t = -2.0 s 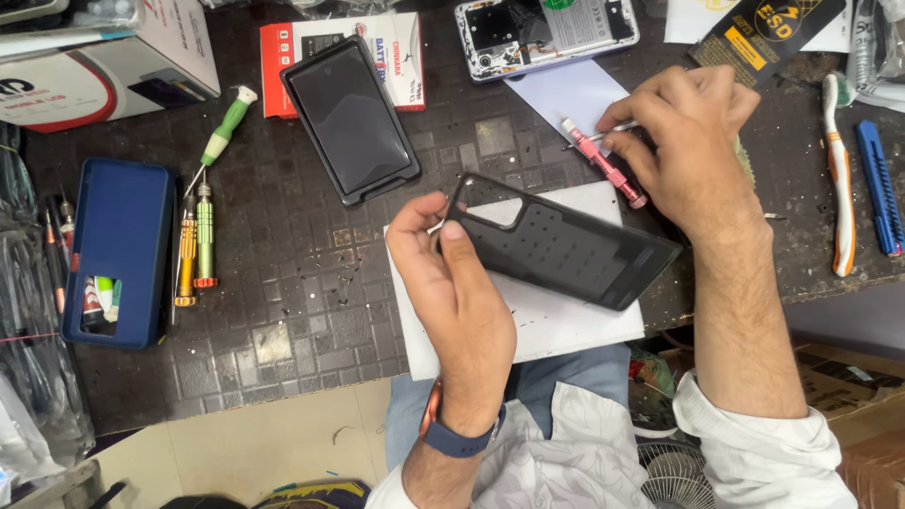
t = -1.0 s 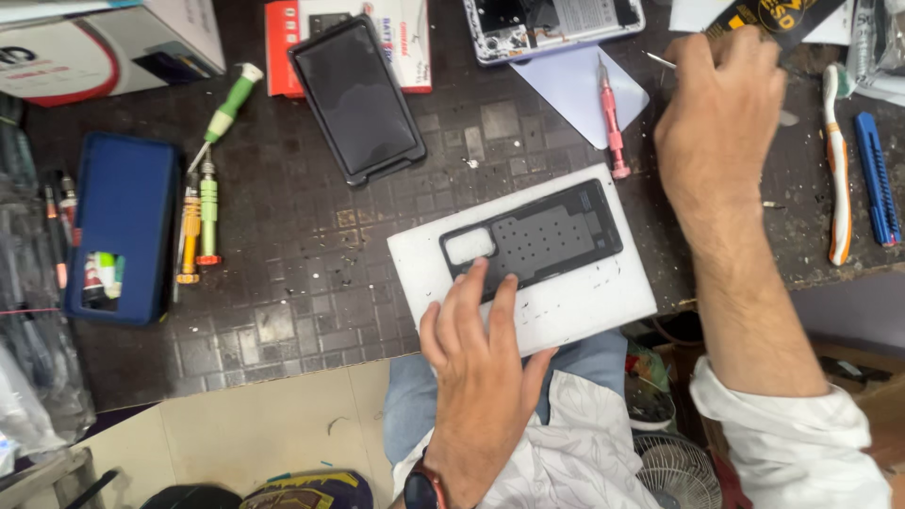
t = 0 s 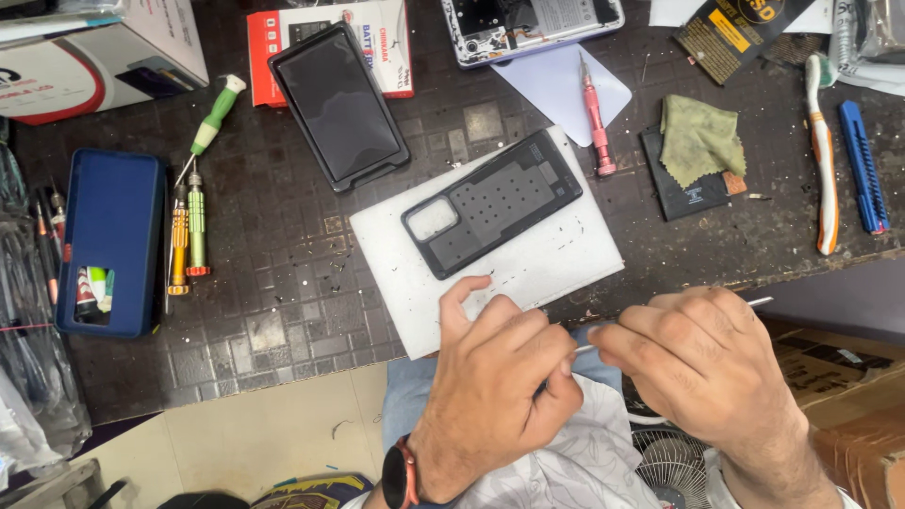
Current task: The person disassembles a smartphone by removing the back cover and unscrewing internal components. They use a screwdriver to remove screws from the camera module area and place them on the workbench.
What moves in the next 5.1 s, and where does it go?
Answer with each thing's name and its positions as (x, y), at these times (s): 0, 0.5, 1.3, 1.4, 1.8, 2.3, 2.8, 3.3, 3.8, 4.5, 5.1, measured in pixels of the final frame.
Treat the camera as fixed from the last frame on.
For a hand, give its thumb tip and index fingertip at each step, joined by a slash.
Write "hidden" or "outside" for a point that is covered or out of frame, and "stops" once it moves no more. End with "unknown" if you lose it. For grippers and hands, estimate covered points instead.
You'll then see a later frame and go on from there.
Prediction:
black phone back cover: (492, 205) (492, 205) (492, 205) (492, 205) (510, 192) (515, 193) (535, 254) (533, 240) (526, 235) (426, 240) (415, 254)
metal tweezers: (665, 325) (793, 392) (609, 343) (620, 354) (619, 365) (623, 347) (580, 288) (530, 255) (519, 251) (650, 310) (530, 334)
left hand: (557, 367)/(554, 368) (351, 381)/(348, 374) (408, 357)/(350, 350) (473, 343)/(420, 317) (493, 245)/(446, 181) (488, 232)/(453, 199) (511, 265)/(525, 236) (495, 264)/(514, 242) (491, 259)/(511, 249) (439, 259)/(459, 214) (441, 287)/(450, 218)
right hand: (607, 343)/(601, 327) (763, 369)/(766, 358) (611, 344)/(626, 329) (608, 349)/(625, 334) (598, 366)/(611, 354) (612, 347)/(621, 333) (584, 294)/(596, 282) (530, 260)/(537, 247) (521, 254)/(527, 243) (621, 300)/(632, 298) (519, 334)/(519, 316)

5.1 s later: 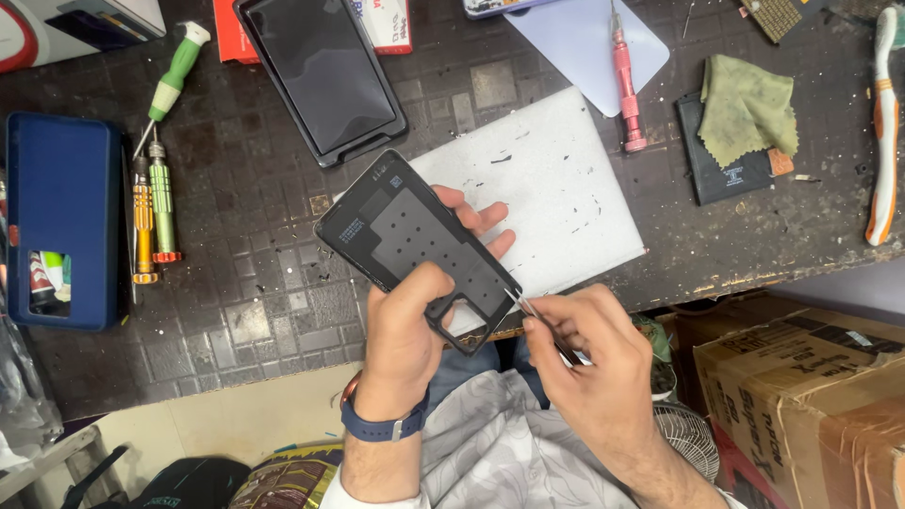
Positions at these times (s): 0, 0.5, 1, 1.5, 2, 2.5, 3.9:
metal tweezers: (544, 325) (537, 306) (537, 304) (534, 300) (532, 298) (532, 297) (541, 308)
left hand: (447, 279)/(456, 199) (455, 305)/(443, 211) (463, 298)/(454, 214) (462, 302)/(454, 222) (460, 300)/(459, 226) (463, 298)/(463, 228) (454, 296)/(470, 229)
right hand: (532, 325)/(533, 305) (528, 308)/(534, 297) (522, 303)/(531, 292) (522, 299)/(531, 289) (518, 295)/(527, 285) (516, 292)/(526, 287) (518, 288)/(533, 292)

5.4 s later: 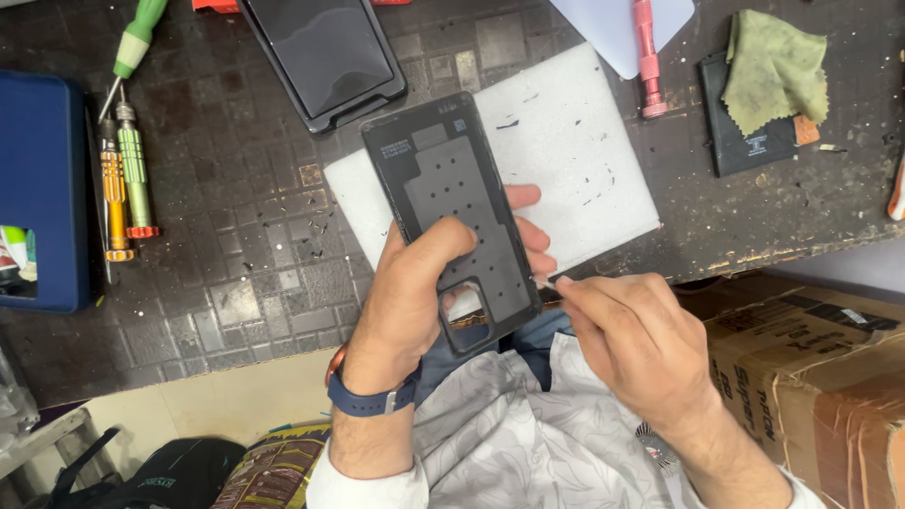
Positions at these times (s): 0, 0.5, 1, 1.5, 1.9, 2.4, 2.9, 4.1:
black phone back cover: (451, 222) (461, 228) (463, 230) (469, 231) (466, 232) stops
left hand: (467, 228)/(525, 197) (475, 235)/(535, 216) (471, 244)/(532, 212) (472, 246)/(532, 222) (469, 248)/(535, 225) (469, 251)/(531, 231) (471, 248)/(529, 230) (465, 252)/(529, 230)
right hand: (574, 295)/(569, 278) (569, 293)/(567, 272) (582, 279)/(578, 259) (599, 276)/(587, 260) (602, 277)/(586, 256) (586, 279)/(586, 265) (593, 278)/(597, 260) (578, 276)/(588, 255)

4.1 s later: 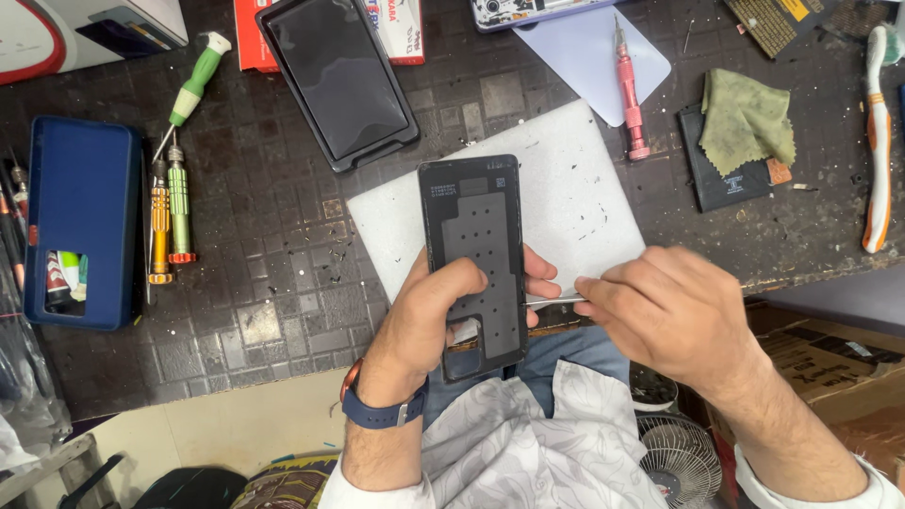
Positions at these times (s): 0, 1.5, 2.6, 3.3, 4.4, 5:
black phone back cover: (475, 266) (477, 269) (482, 268) (489, 270) stops
metal tweezers: (566, 300) (564, 295) (564, 286) (567, 287) (574, 272) (576, 275)
left hand: (474, 277)/(530, 259) (474, 280)/(537, 259) (476, 282)/(537, 255) (479, 285)/(539, 254) (484, 284)/(537, 230) (483, 286)/(539, 237)
right hand: (576, 303)/(584, 283) (574, 296)/(583, 278) (573, 291)/(585, 272) (566, 292)/(584, 275) (581, 280)/(585, 257) (580, 282)/(592, 259)

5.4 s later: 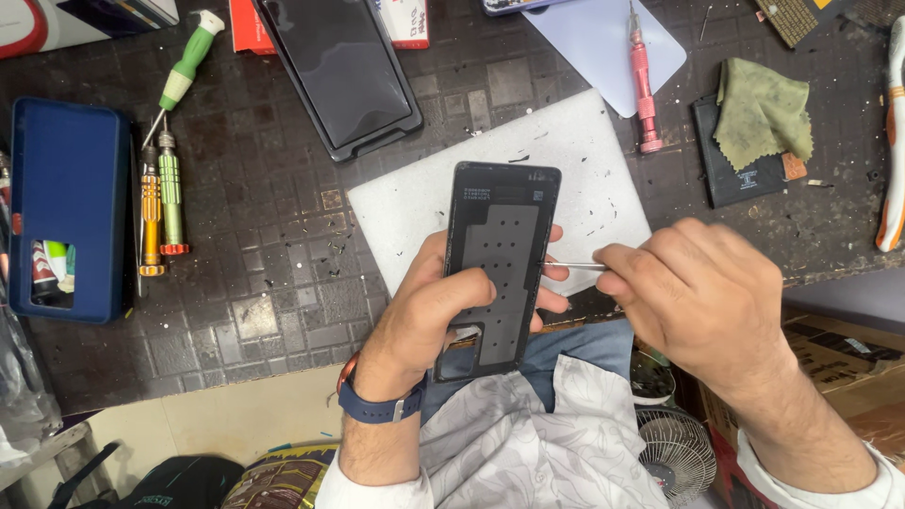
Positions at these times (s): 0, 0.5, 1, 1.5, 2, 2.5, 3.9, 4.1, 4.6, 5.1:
black phone back cover: (498, 270) (503, 276) (502, 276) (504, 276) (503, 278) (501, 292) (515, 288) stops
metal tweezers: (587, 266) (595, 271) (591, 270) (595, 267) (591, 266) (588, 284) hidden (844, 173) (573, 297) (559, 285)
left hand: (490, 284)/(546, 235) (490, 295)/(550, 241) (487, 299)/(552, 248) (487, 302)/(552, 241) (486, 304)/(554, 245) (512, 285)/(538, 245) (529, 279)/(555, 256) (524, 279)/(551, 254) (530, 275)/(541, 257) (534, 281)/(539, 258)
right hand: (593, 280)/(610, 256) (596, 276)/(608, 251) (605, 272)/(613, 265) (603, 267)/(616, 257) (600, 268)/(617, 257) (594, 290)/(605, 267) (670, 239)/(705, 267) (698, 238)/(741, 233) (562, 286)/(569, 266) (574, 266)/(584, 253)

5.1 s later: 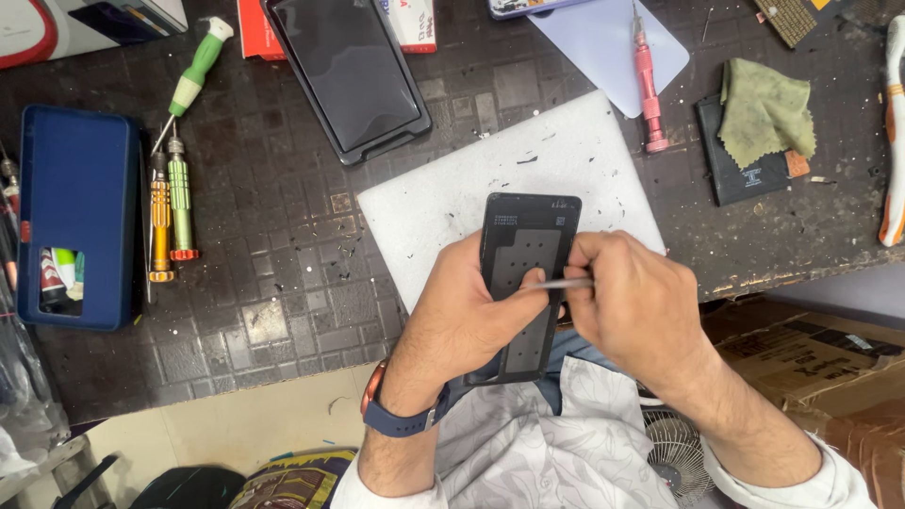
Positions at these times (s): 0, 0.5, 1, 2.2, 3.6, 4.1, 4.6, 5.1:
black phone back cover: (525, 286) (528, 288) (522, 290) (503, 301) (463, 335) (497, 308) (843, 108) (842, 46)
metal tweezers: (566, 284) (661, 226) (785, 151) hidden (598, 162) (605, 337) outside outside
opened black phone with orange-labelled battery: hidden hidden hidden outside (551, 236) (565, 237) (546, 245) (544, 239)
left hand: (542, 280)/(546, 258) (541, 288)/(568, 266) (548, 279)/(573, 256) (525, 288)/(544, 255) (473, 340)/(483, 302) (543, 347)/(530, 275) (558, 314)/(452, 208) (540, 310)/(456, 212)
right hand: (579, 266)/(590, 252) (863, 121)/(814, 132) (730, 164)/(760, 134) outside (590, 228)/(593, 171) (569, 352)/(578, 318) outside outside

